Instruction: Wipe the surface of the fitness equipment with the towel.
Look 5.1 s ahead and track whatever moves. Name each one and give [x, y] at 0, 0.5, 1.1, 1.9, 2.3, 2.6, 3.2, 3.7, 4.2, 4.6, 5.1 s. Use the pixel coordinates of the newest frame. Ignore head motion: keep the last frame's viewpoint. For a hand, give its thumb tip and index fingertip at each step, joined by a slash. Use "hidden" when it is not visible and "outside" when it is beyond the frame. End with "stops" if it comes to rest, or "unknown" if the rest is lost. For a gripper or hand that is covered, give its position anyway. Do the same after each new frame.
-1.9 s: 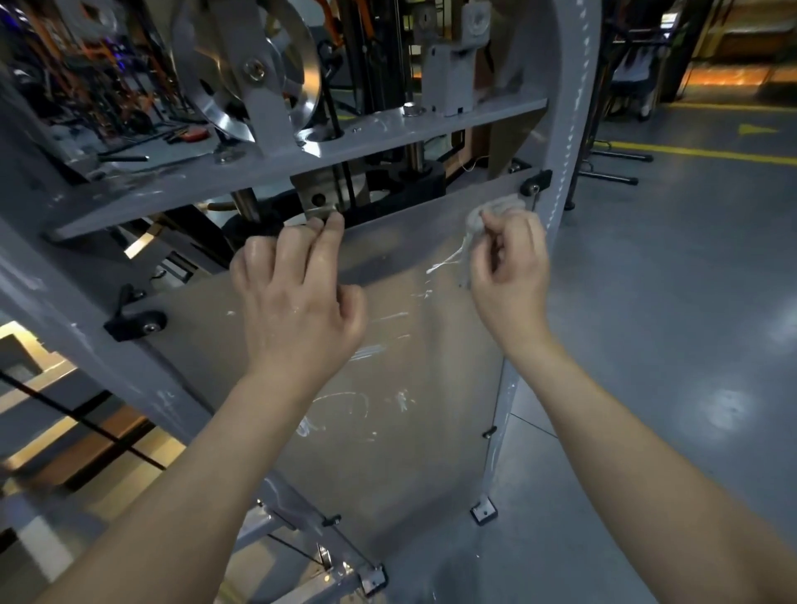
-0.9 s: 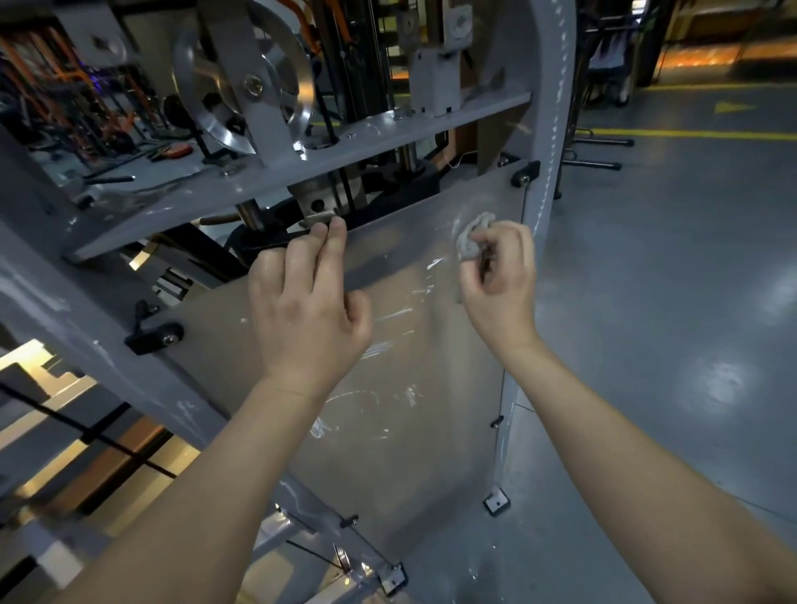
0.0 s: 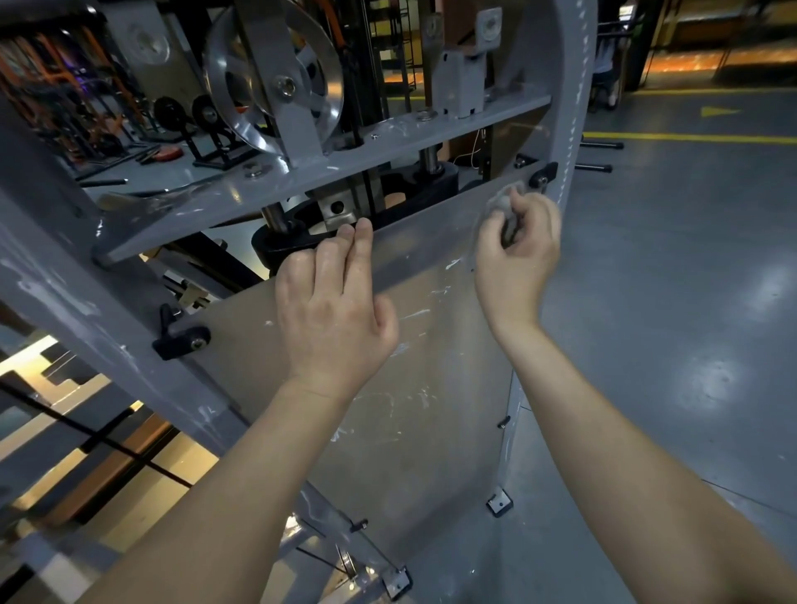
small grey and purple towel: [501, 213] [486, 224] [453, 246] [495, 213] [488, 221] [482, 257] [443, 295] [435, 320] [466, 262] [467, 257] [472, 278]
left hand: [361, 286]/[354, 222] [364, 287]/[354, 223] [322, 308]/[294, 257] [342, 319]/[303, 262] [342, 320]/[302, 263] [339, 322]/[299, 263] stops
right hand: [508, 209]/[501, 214] [488, 234]/[481, 212] [456, 253]/[447, 236] [495, 221]/[486, 204] [485, 225]/[478, 211] [480, 258]/[468, 245] [453, 297]/[441, 279] [451, 306]/[436, 295] [479, 271]/[469, 258] [488, 260]/[473, 246] [493, 284]/[477, 266]

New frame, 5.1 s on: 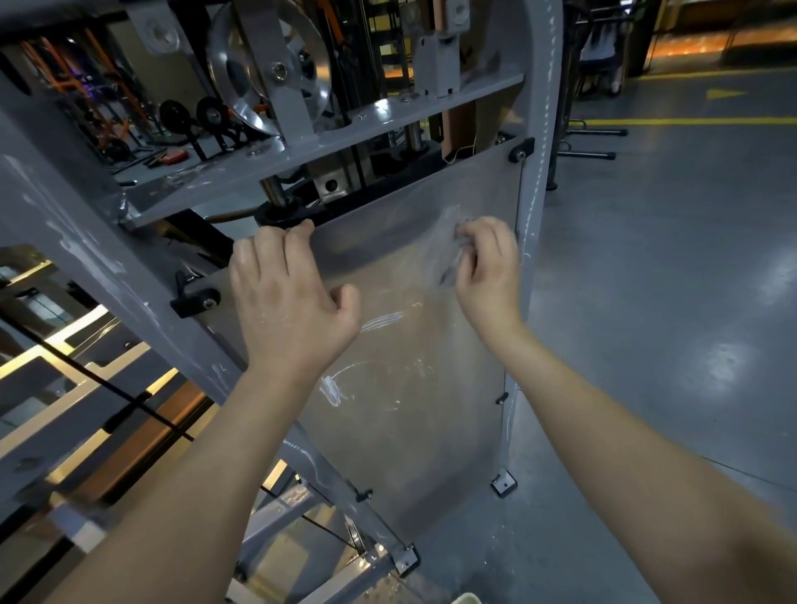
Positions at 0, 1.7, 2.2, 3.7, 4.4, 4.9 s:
small grey and purple towel: [458, 249] [458, 219] [438, 244] [396, 339] [442, 275] [442, 271]
left hand: [331, 281]/[295, 228] [326, 282]/[293, 231] [327, 280]/[295, 229] [325, 266]/[291, 224] [310, 278]/[292, 224] [312, 279]/[290, 224]
right hand: [477, 253]/[462, 237] [460, 227]/[462, 202] [439, 245]/[440, 229] [403, 351]/[387, 332] [443, 288]/[442, 274] [442, 284]/[441, 269]

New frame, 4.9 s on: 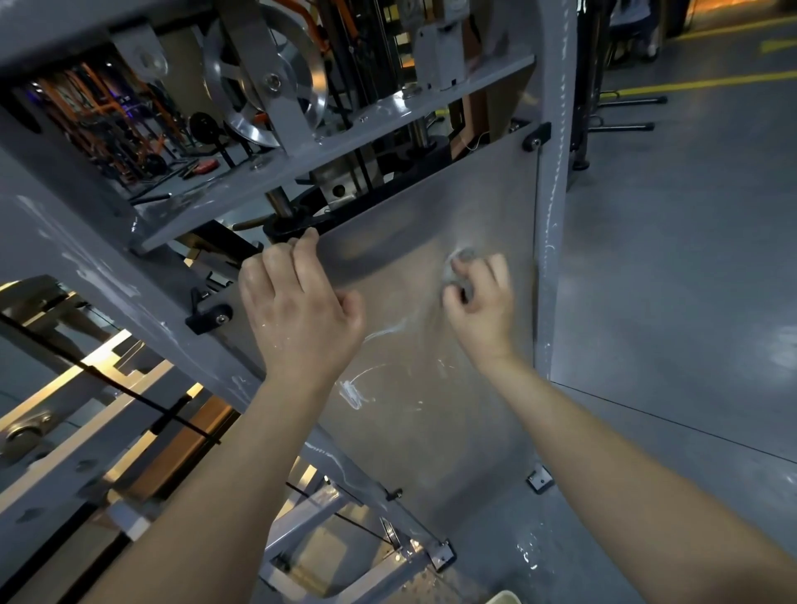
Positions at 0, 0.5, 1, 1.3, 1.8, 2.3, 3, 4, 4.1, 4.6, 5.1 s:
small grey and purple towel: [457, 271] [462, 297] [464, 330] [493, 299] [479, 283] [467, 261] [396, 361] [389, 355] [387, 351] [374, 338] [362, 331]
left hand: [321, 289]/[296, 236] [320, 288]/[296, 237] [318, 291]/[297, 238] [321, 290]/[298, 236] [319, 288]/[296, 236] [319, 289]/[296, 234] [279, 316]/[267, 244] [282, 315]/[269, 240] [281, 322]/[267, 243] [268, 316]/[266, 243] [270, 314]/[264, 242]
right hand: [458, 284]/[456, 270] [459, 300]/[459, 294] [466, 335]/[465, 327] [495, 306]/[494, 297] [479, 289]/[480, 282] [472, 270]/[468, 265] [400, 379]/[391, 367] [392, 363]/[385, 354] [395, 348]/[389, 337] [391, 341]/[380, 330] [380, 336]/[370, 322]

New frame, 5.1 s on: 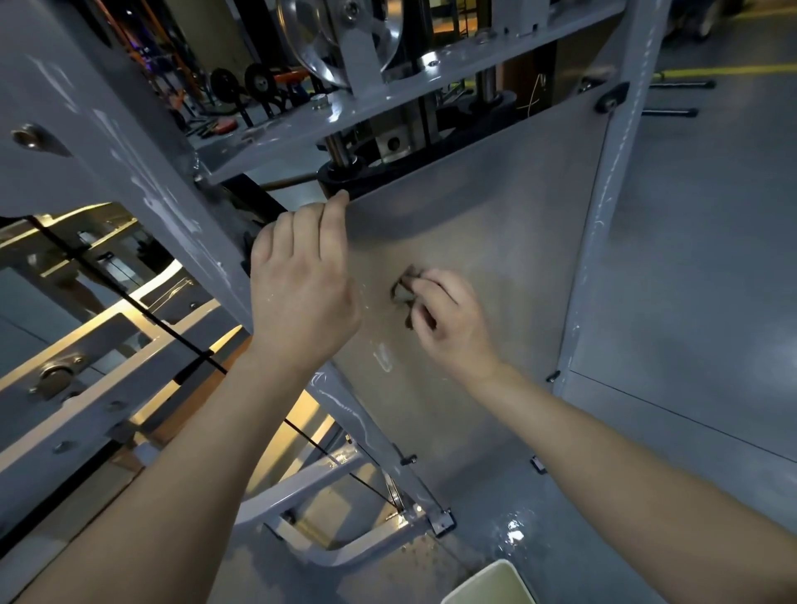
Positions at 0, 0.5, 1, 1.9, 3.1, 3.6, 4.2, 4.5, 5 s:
small grey and purple towel: [406, 291] [414, 322] [439, 334] [446, 340] [433, 288] [387, 300] [396, 356] [387, 312] [370, 328]
left hand: [325, 263]/[324, 188] [328, 267]/[327, 194] [336, 269]/[326, 198] [336, 265]/[326, 197] [332, 267]/[323, 197] [286, 268]/[283, 202] [278, 281]/[278, 206] [277, 275]/[277, 206] [288, 286]/[282, 206]
right hand: [424, 298]/[414, 283] [431, 329]/[416, 309] [456, 339]/[441, 328] [460, 338]/[448, 324] [448, 290]/[436, 273] [410, 305]/[398, 284] [411, 368]/[389, 360] [407, 314]/[395, 295] [380, 326]/[370, 307]

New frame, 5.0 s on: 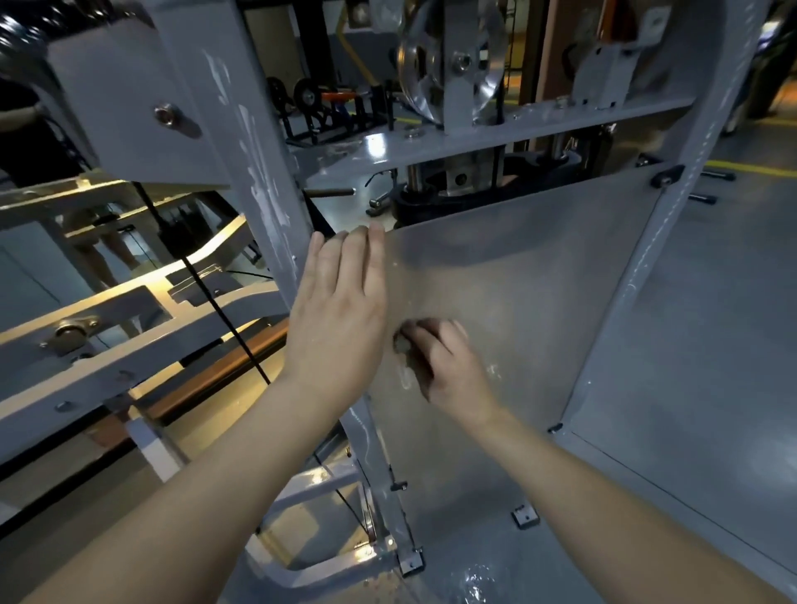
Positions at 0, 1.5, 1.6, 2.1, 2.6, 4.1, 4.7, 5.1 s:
small grey and purple towel: [406, 345] [395, 274] [390, 288] [397, 344] [408, 382] [496, 451] [469, 468] [458, 466]
left hand: [350, 290]/[364, 217] [338, 338]/[266, 274] [341, 338]/[265, 276] [354, 326]/[265, 276] [355, 331]/[263, 277] [488, 456]/[484, 459] [461, 463]/[458, 453] [412, 449]/[419, 455]
right hand: [416, 344]/[410, 325] [425, 280]/[403, 267] [419, 295]/[398, 280] [418, 344]/[402, 328] [429, 395]/[413, 386] [530, 441]/[532, 424] [492, 446]/[496, 447] [502, 437]/[501, 437]

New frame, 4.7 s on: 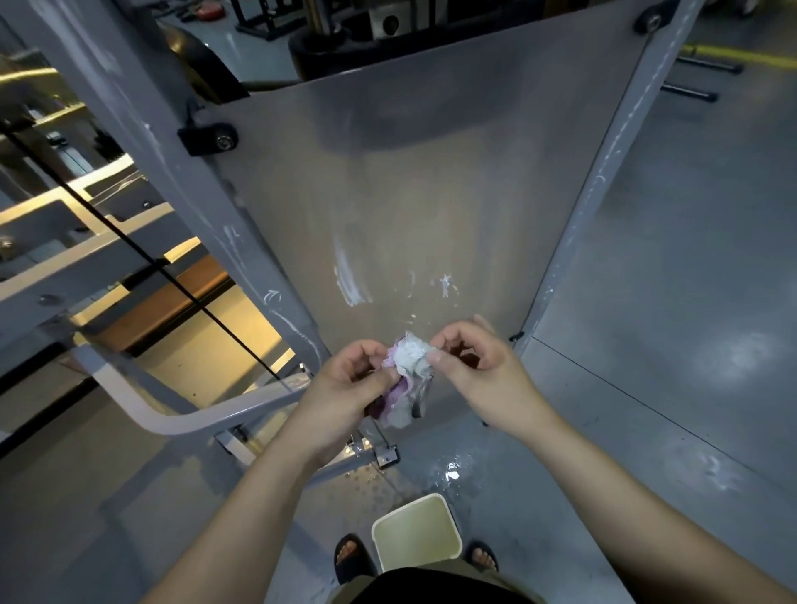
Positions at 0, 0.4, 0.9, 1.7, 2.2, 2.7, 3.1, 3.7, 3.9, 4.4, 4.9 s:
small grey and purple towel: [406, 376] [395, 375] [419, 381] [402, 369] [382, 387] [417, 366] [410, 379] [383, 345] [374, 339] [386, 179] [349, 156]
left hand: [399, 372]/[397, 362] [351, 360]/[358, 366] [407, 350]/[416, 365] [363, 338]/[366, 331] [368, 324]/[384, 327] [397, 361]/[397, 341] [396, 369]/[385, 372] [380, 353]/[379, 340] [365, 343]/[371, 333] [268, 270]/[274, 264] [250, 217]/[257, 180]
right hand: [430, 353]/[433, 354] [438, 344]/[437, 344] [433, 349]/[435, 349] [460, 363]/[468, 368] [410, 374]/[427, 373] [433, 364]/[430, 332] [435, 351]/[443, 362] [393, 335]/[385, 330] [377, 328]/[375, 336] [393, 195]/[392, 171] [370, 182]/[356, 147]

